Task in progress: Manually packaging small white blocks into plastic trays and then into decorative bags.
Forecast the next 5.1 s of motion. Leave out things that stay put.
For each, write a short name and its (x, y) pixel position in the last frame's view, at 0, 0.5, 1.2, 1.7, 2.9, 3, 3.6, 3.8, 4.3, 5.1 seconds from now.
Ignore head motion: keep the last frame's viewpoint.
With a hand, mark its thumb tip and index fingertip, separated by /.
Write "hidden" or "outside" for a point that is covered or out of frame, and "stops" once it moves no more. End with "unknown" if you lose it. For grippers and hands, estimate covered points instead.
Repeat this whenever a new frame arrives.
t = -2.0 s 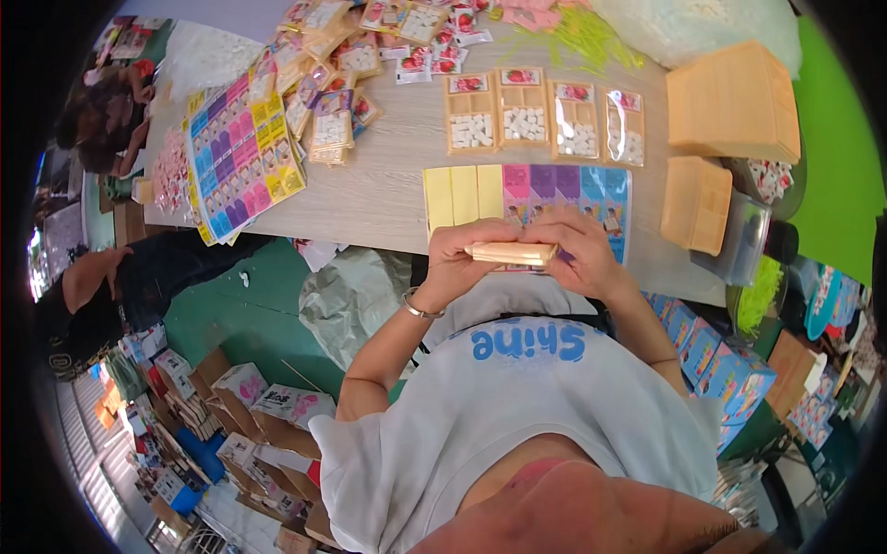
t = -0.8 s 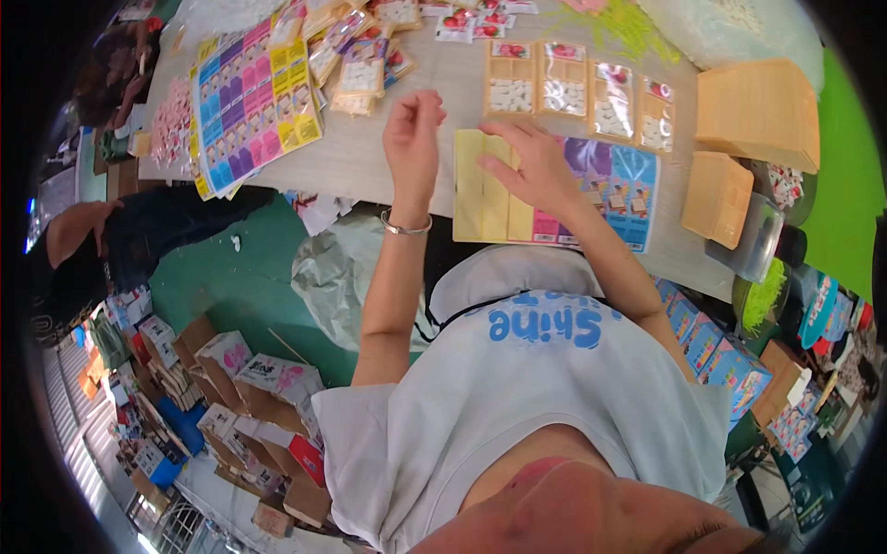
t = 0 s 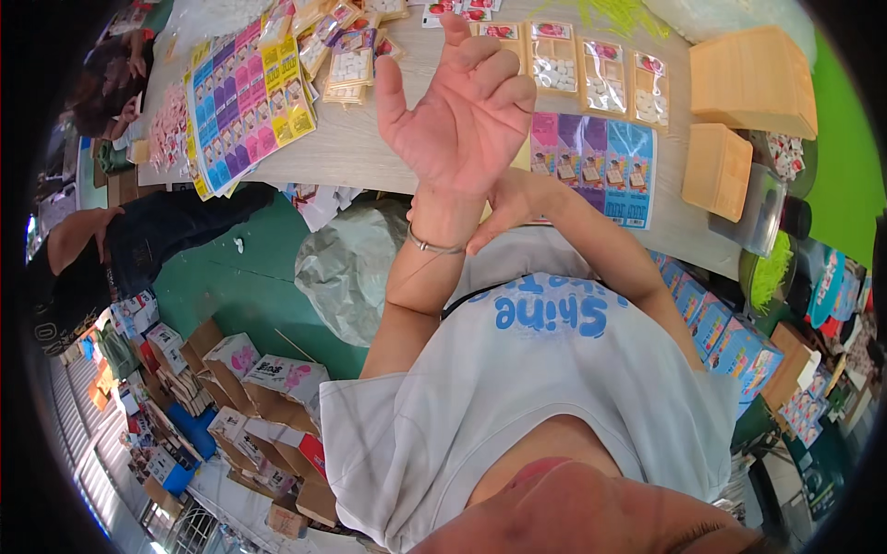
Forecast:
beige tray of white candies: (500, 37) (500, 37) (500, 37) (500, 37) (500, 37) (500, 37) (500, 37) (483, 60) (523, 84) (623, 143)
pink label strip: (543, 150) (543, 150) (543, 150) (541, 175) (481, 46) (479, 48) (480, 56) (484, 55) (511, 81) (607, 153)
left hand: (369, 60)/(447, 15) (430, 113)/(490, 44) (525, 133)/(523, 108) (522, 121)/(516, 115) (471, 56)/(460, 57) (469, 56)/(460, 59) (466, 68)/(450, 70) (475, 69)/(453, 70) (488, 104)/(484, 72) (550, 168)/(527, 140)
right hand: (471, 259)/(424, 206) (464, 278)/(427, 218) (540, 125)/(538, 112) (549, 142)/(545, 132) (522, 55)/(531, 46) (521, 57)/(530, 47) (514, 61)/(526, 47) (514, 62)/(527, 48) (547, 79)/(541, 68) (603, 168)/(604, 146)

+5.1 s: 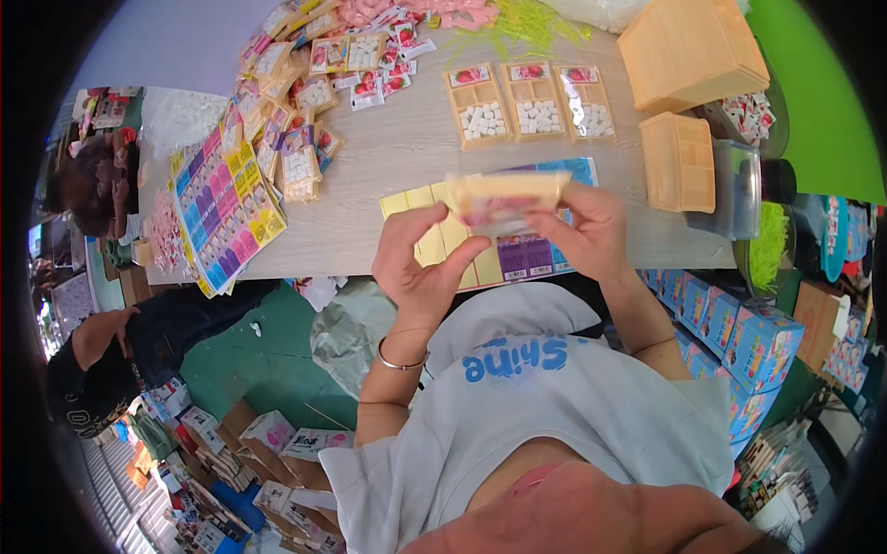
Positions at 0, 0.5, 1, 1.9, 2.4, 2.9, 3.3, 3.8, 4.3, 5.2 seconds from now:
beige tray of white candies: (507, 199) (499, 248) (506, 169) (401, 64) stops
beige tray of white candies: (478, 105) (478, 105) (478, 105) (478, 105) (478, 105) (478, 105) (478, 105) (464, 131) (482, 143) (525, 234)
yellow-backed sticker sheet: (492, 238) (492, 238) (492, 238) (492, 238) (473, 230) stops
pink label strip: (499, 213) (486, 252) (508, 164) hidden hidden (390, 68) stops
purple label strip: (511, 253) (511, 253) (511, 253) (506, 233) (545, 289) (513, 130) (468, 124) (470, 123) (477, 141) (529, 234)
left hand: (476, 230)/(440, 213) (490, 262)/(497, 256) (484, 164)/(484, 146) (473, 190)/(466, 184) (468, 183)/(450, 175) (520, 159)/(488, 100) (446, 124)/(442, 131) (461, 125)/(439, 133) (463, 144)/(462, 129) (503, 239)/(514, 232)
right hand: (531, 213)/(526, 191) (514, 265)/(510, 256) (531, 199)/(526, 160) (498, 193)/(492, 182) (610, 297)/(621, 290) (558, 119)/(569, 101) (497, 117)/(512, 102) (494, 119)/(512, 103) (503, 119)/(497, 107) (538, 231)/(536, 220)

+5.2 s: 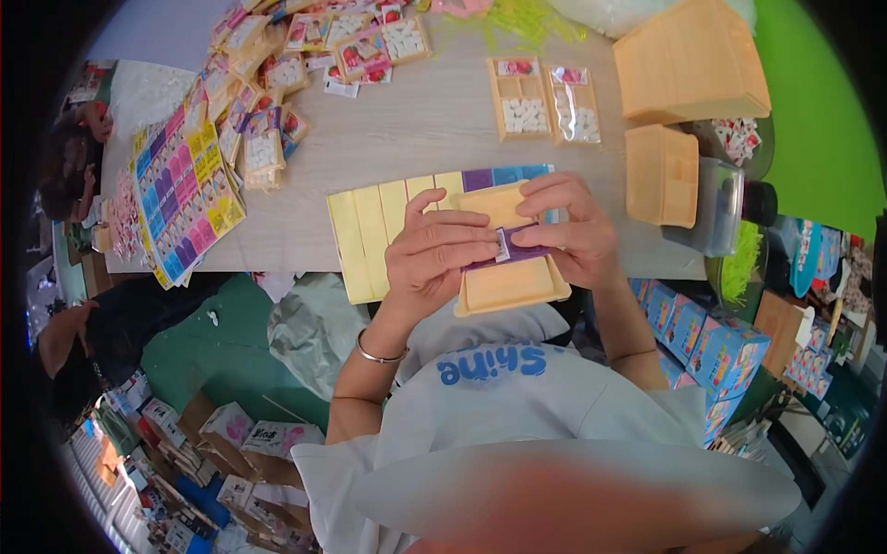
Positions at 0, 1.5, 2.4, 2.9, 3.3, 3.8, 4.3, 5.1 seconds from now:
beige tray of white candies: (507, 248) (373, 47) stops
beige tray of white candies: (520, 97) (520, 97) (498, 118) (488, 129) (488, 127) (507, 173) (528, 179) (454, 148)
purple label strip: (509, 245) hidden (364, 51) stops
purple label strip: (478, 180) (484, 238) (520, 112) (490, 115) (486, 115) (496, 169) (513, 180) (457, 153)
left hand: (481, 249)/(494, 243) (458, 185)/(457, 179) (522, 158)/(506, 108) (472, 116)/(455, 134) (480, 118)/(457, 116) (485, 169)/(484, 147) (448, 188)/(405, 157) (443, 143)/(434, 136)
right hand: (518, 243)/(518, 232) (488, 201)/(476, 187) (566, 113)/(585, 99) (516, 114)/(538, 102) (515, 114)/(538, 103) (535, 152)/(523, 132) (547, 195)/(540, 175) (544, 183)/(547, 151)

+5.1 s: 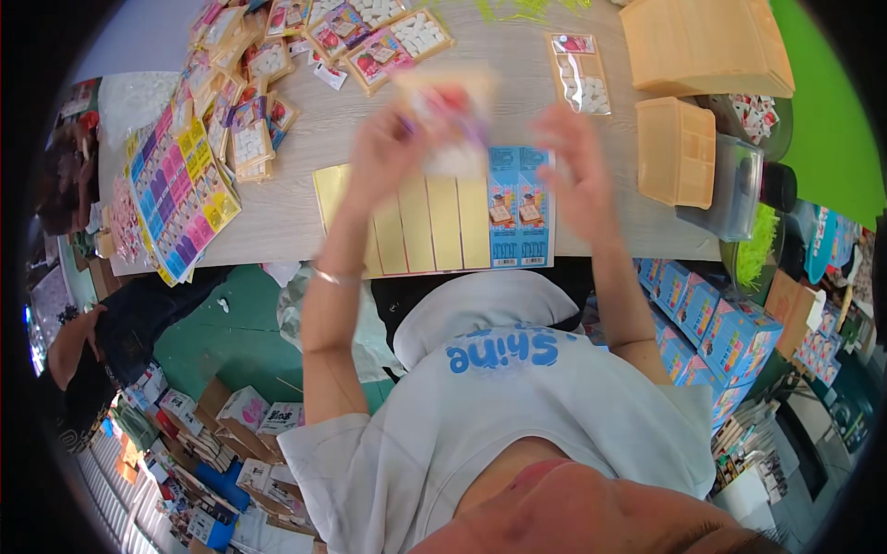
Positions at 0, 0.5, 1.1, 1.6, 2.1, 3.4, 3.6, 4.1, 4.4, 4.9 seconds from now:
beige tray of white candies: (446, 122) (280, 32) stops
beige tray of white candies: (579, 75) (579, 75) (579, 75) (579, 75) (541, 69) (571, 134) (540, 134) (542, 146) (547, 137) (554, 210)
purple label strip: (450, 127) (281, 18) stops
blue label strip: (502, 208) (502, 208) (514, 246) (546, 64) (539, 56) (550, 122) (523, 124) (521, 147) (525, 143) (541, 184)
left hand: (432, 118)/(423, 111) (447, 125)/(435, 99) (469, 159)/(463, 151) (510, 68)/(509, 72) (517, 62)/(492, 70) (526, 129)/(531, 104) (497, 138)/(501, 103) (506, 160)/(489, 117) (505, 154)/(466, 98) (511, 201)/(501, 176)
right hand: (547, 157)/(549, 122) (523, 133)/(513, 108) (575, 246)/(577, 241) (580, 65)/(600, 57) (558, 59)/(583, 48) (576, 102)/(580, 77) (627, 127)/(642, 112) (553, 160)/(560, 129) (557, 151)/(548, 122) (561, 194)/(553, 177)

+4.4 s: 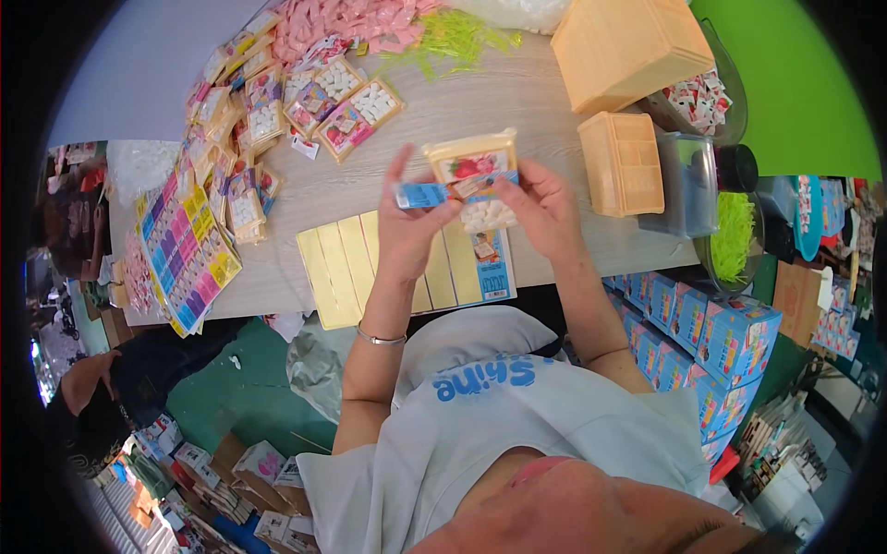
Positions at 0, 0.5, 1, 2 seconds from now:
beige tray of white candies: (478, 180) (481, 242) (450, 272) (272, 73)
blue label strip: (464, 188) (470, 221) (459, 266) (267, 76)
left hand: (449, 201)/(414, 157) (456, 241)/(442, 221) (452, 283)/(456, 269) (322, 130)/(324, 124)
right hand: (494, 190)/(484, 166) (494, 228)/(484, 214) (479, 267)/(473, 262) (502, 212)/(504, 180)

